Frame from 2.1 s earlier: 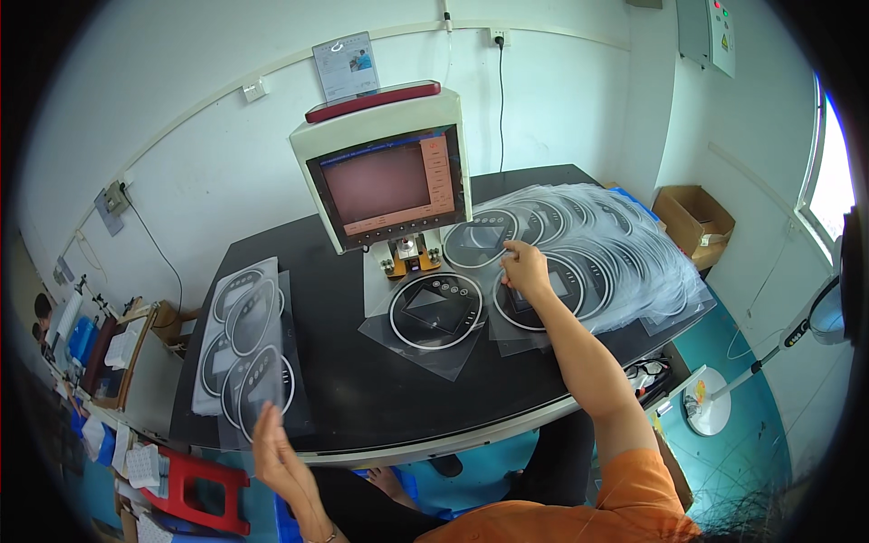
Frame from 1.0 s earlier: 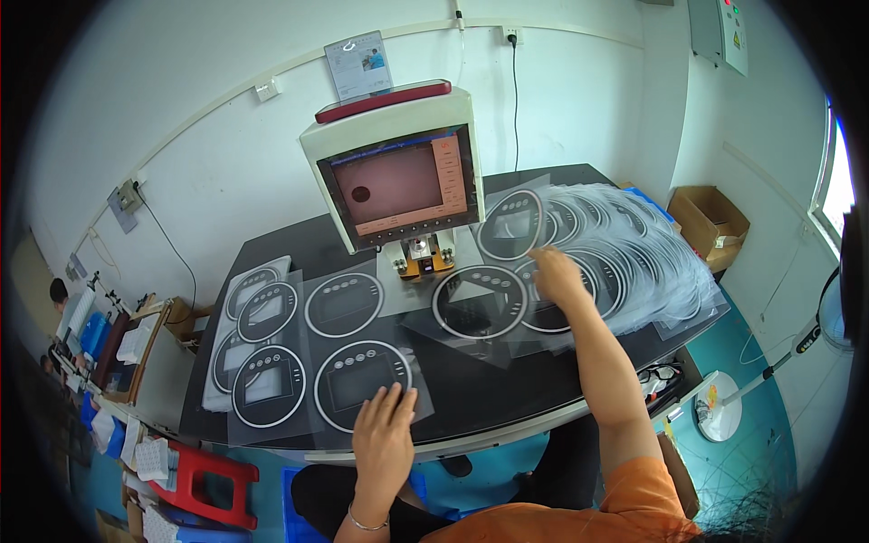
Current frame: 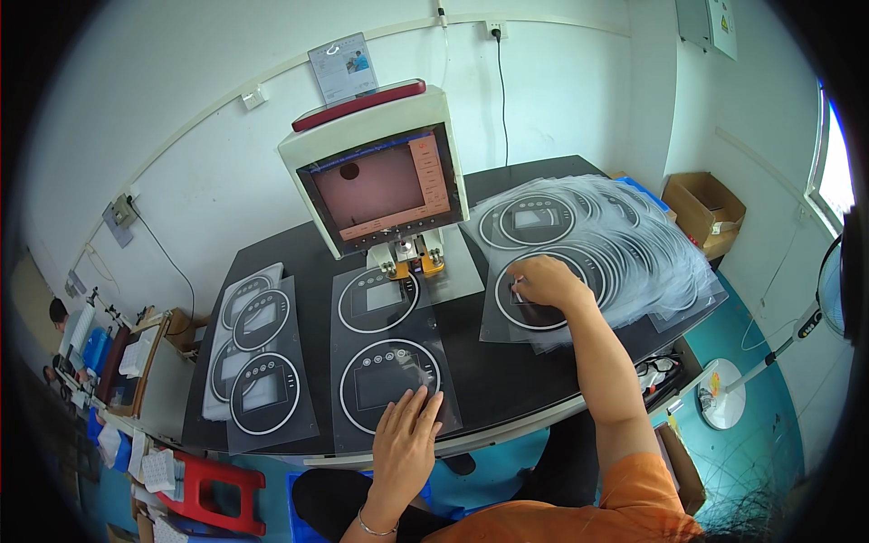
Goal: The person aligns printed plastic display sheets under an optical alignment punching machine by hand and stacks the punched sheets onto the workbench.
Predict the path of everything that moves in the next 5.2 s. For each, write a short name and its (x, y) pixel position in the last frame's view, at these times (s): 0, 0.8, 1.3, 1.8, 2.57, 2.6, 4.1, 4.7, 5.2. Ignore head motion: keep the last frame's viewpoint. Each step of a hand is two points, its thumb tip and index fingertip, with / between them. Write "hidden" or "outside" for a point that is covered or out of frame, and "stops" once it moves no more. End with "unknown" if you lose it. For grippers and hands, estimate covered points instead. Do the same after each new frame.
clear plastic sheet with two black printed dials: (384, 339) (374, 283) (375, 277) (371, 279) (473, 317) (472, 317) (468, 268) (464, 267) (504, 252)
clear plastic sheet with two black printed dials: (263, 353) (263, 353) (263, 353) (263, 353) (263, 353) (263, 353) (313, 347) (313, 348) (364, 340)
left hand: (438, 422)/(439, 396) (423, 336)/(426, 316) (422, 328)/(422, 300) (418, 325)/(416, 303) (378, 438)/(346, 402) (361, 435)/(328, 402) (358, 408)/(357, 387) (360, 407)/(356, 388) (412, 414)/(411, 391)
right hand: (516, 288)/(514, 277) (511, 285)/(507, 275) (509, 285)/(505, 271) (483, 289)/(479, 270) (501, 282)/(501, 259) (502, 281)/(501, 259) (514, 258)/(510, 241) (503, 258)/(511, 240) (548, 259)/(546, 249)

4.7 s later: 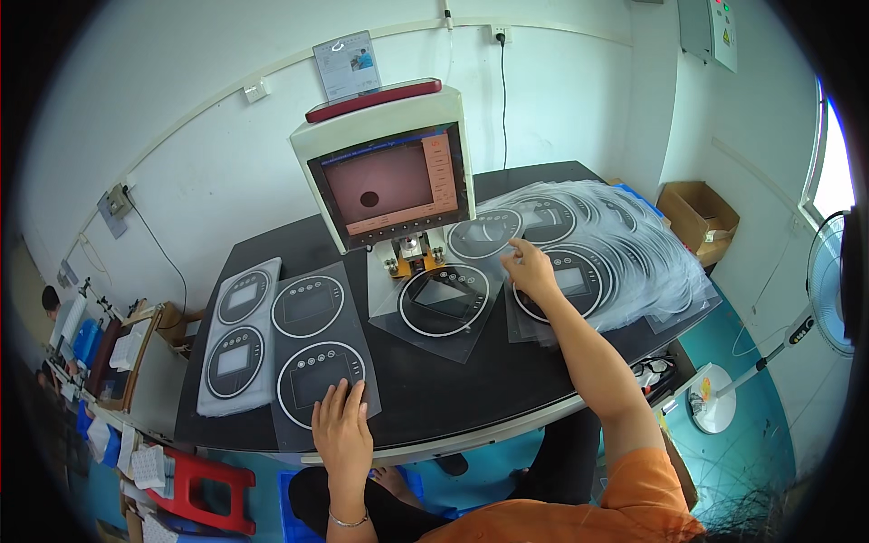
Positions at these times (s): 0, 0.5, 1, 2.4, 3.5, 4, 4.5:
clear plastic sheet with two black printed dials: (464, 266) (504, 252) (516, 254) (544, 248) stops
clear plastic sheet with two black printed dials: (314, 343) (367, 336) (387, 335) (373, 276) (470, 317) (479, 314) (479, 312)
clear plastic sheet with two black printed dials: (238, 327) (238, 327) (238, 327) (238, 327) (238, 327) (237, 327) (274, 354)
left hand: (361, 404)/(357, 385) (414, 411)/(413, 388) (437, 414)/(438, 391) (438, 318)/(424, 294) (487, 442)/(478, 391) (271, 390)/(247, 372) (354, 433)/(334, 412)
right hand: (504, 258)/(512, 242) (548, 261)/(546, 251) (470, 311)/(470, 292) (495, 299)/(489, 280) (496, 286)/(496, 265) (507, 284)/(506, 263) (517, 284)/(508, 269)

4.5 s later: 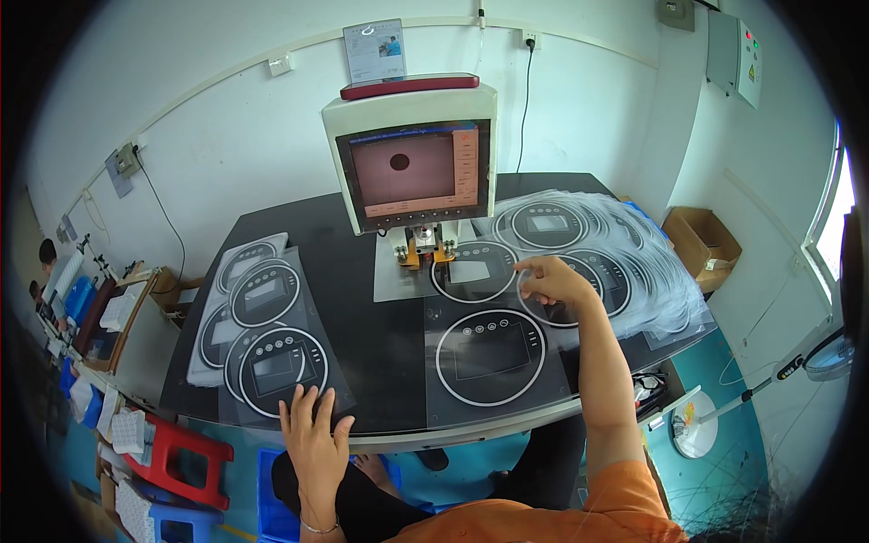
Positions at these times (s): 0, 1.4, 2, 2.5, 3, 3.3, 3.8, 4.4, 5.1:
clear plastic sheet with two black printed dials: (482, 310) (493, 260) (519, 268) (530, 264) (545, 262) (545, 263) (549, 262) (571, 259) (571, 259)
clear plastic sheet with two black printed dials: (274, 330) (344, 325) (391, 323) (394, 323) (388, 274) (385, 259) (380, 259) (413, 292) (491, 322)
left hand: (347, 418)/(329, 394) (388, 408)/(395, 387) (422, 415)/(437, 397) (423, 418)/(439, 398) (413, 344)/(428, 324) (418, 320)/(429, 300) (418, 317)/(426, 298) (466, 351)/(466, 330) (342, 437)/(319, 403)
right hand: (523, 286)/(515, 270) (535, 273)/(531, 249) (501, 303)/(495, 284) (514, 299)/(508, 280) (533, 298)/(524, 274) (533, 300)/(524, 275) (545, 301)/(535, 282) (462, 288)/(471, 275) (533, 295)/(528, 279)

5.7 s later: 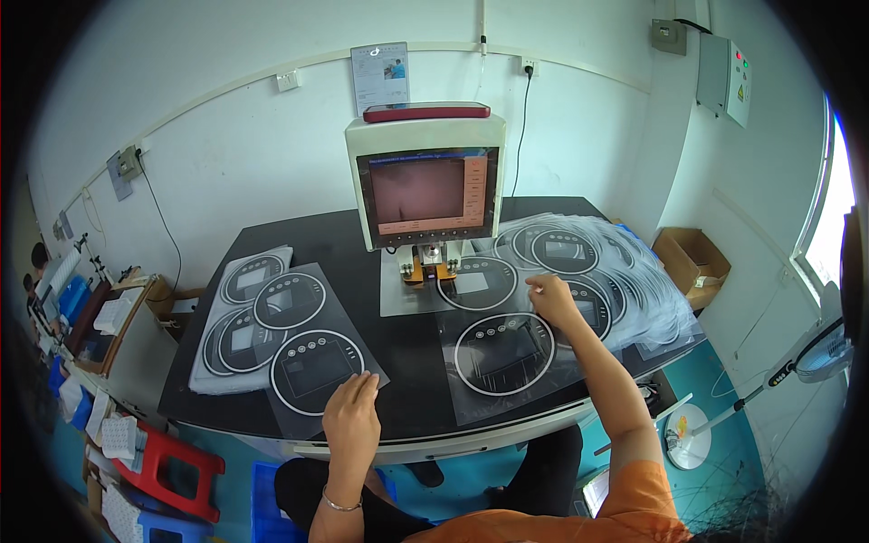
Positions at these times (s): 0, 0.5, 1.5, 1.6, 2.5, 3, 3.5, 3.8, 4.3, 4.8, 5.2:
clear plastic sheet with two black printed dials: (490, 315) (493, 320) (480, 270) (479, 270) (477, 268) (551, 283) stops
clear plastic sheet with two black printed dials: (303, 333) (298, 328) hidden hidden (330, 328) (388, 335) (393, 334) (394, 333) (387, 276) (390, 272) (388, 268)
left hand: (370, 390)/(372, 377) (343, 384)/(337, 361) unknown
right hand: (533, 290)/(525, 282) (534, 298)/(529, 288) (508, 266)/(511, 253) (506, 266)/(512, 253) (503, 281)/(512, 262) (590, 291)/(589, 274) (547, 337)/(539, 311) (590, 534)/(559, 533) outside outside (568, 524)/(526, 519)

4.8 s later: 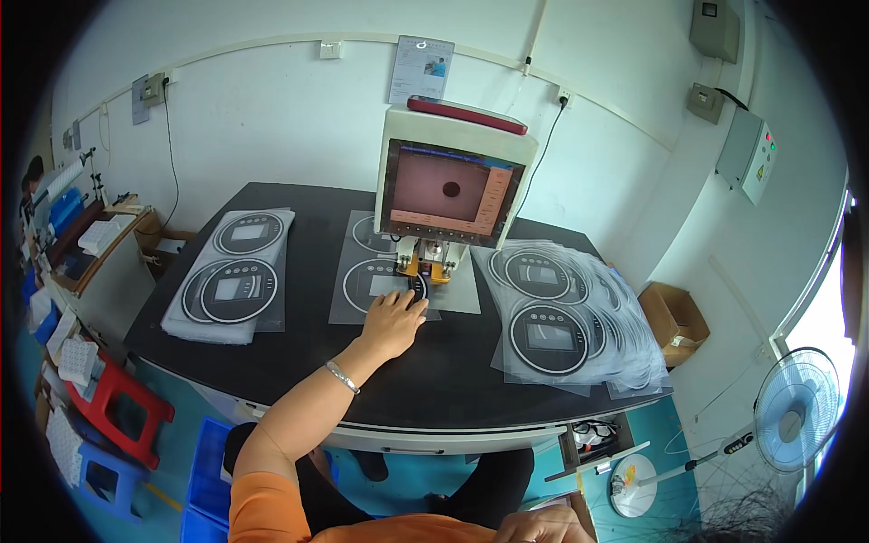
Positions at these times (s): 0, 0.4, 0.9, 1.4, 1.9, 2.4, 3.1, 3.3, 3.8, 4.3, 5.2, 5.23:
clear plastic sheet with two black printed dials: (384, 259) (381, 257) (426, 334) (465, 340) (463, 336) (463, 320) (468, 284) (470, 284) (470, 280) (470, 281) (541, 308) (542, 307)
clear plastic sheet with two black printed dials: (244, 259) (244, 259) (244, 259) (245, 260) (269, 302) (289, 241) (316, 248) (318, 247) (318, 250) (318, 249) (373, 322) (374, 321)
left hand: (421, 320)/(424, 301) (421, 313)/(420, 294) (450, 436)/(461, 396) (280, 335)/(267, 310) (311, 411)/(300, 375) (294, 228)/(298, 220) (347, 295)/(355, 284) (349, 296)/(356, 284) (349, 297)/(359, 281) (348, 297)/(359, 282) (403, 408)/(414, 387) (404, 409)/(415, 389)
right hand: outside (516, 539)/(474, 528) (458, 323)/(464, 306) (497, 333)/(500, 317) (496, 329)/(500, 313) (497, 322)/(499, 303) (499, 289)/(507, 275) (499, 289)/(507, 275) (495, 290)/(510, 276) (492, 295)/(508, 281) (570, 323)/(576, 307) (572, 323)/(577, 308)

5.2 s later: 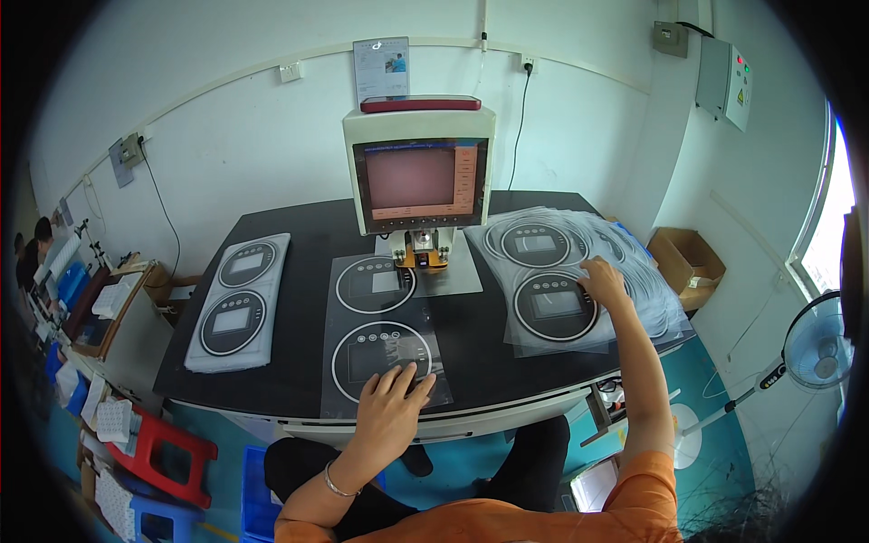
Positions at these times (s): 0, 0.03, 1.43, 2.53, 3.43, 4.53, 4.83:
clear plastic sheet with two black printed dials: (379, 320) (380, 319) (382, 262) (431, 298) (475, 313) (470, 271) (463, 270)
left hand: (423, 398)/(429, 376) (423, 398)/(430, 377) (420, 314)/(425, 298) (472, 372)/(477, 341) (451, 348)/(443, 322) (280, 290)/(261, 275) (270, 309)/(260, 294)
right hand: (578, 283)/(580, 267) (579, 283)/(582, 268) (513, 286)/(516, 272) (471, 285)/(473, 277) (513, 292)/(509, 282) (509, 273)/(508, 264) (503, 273)/(502, 264)

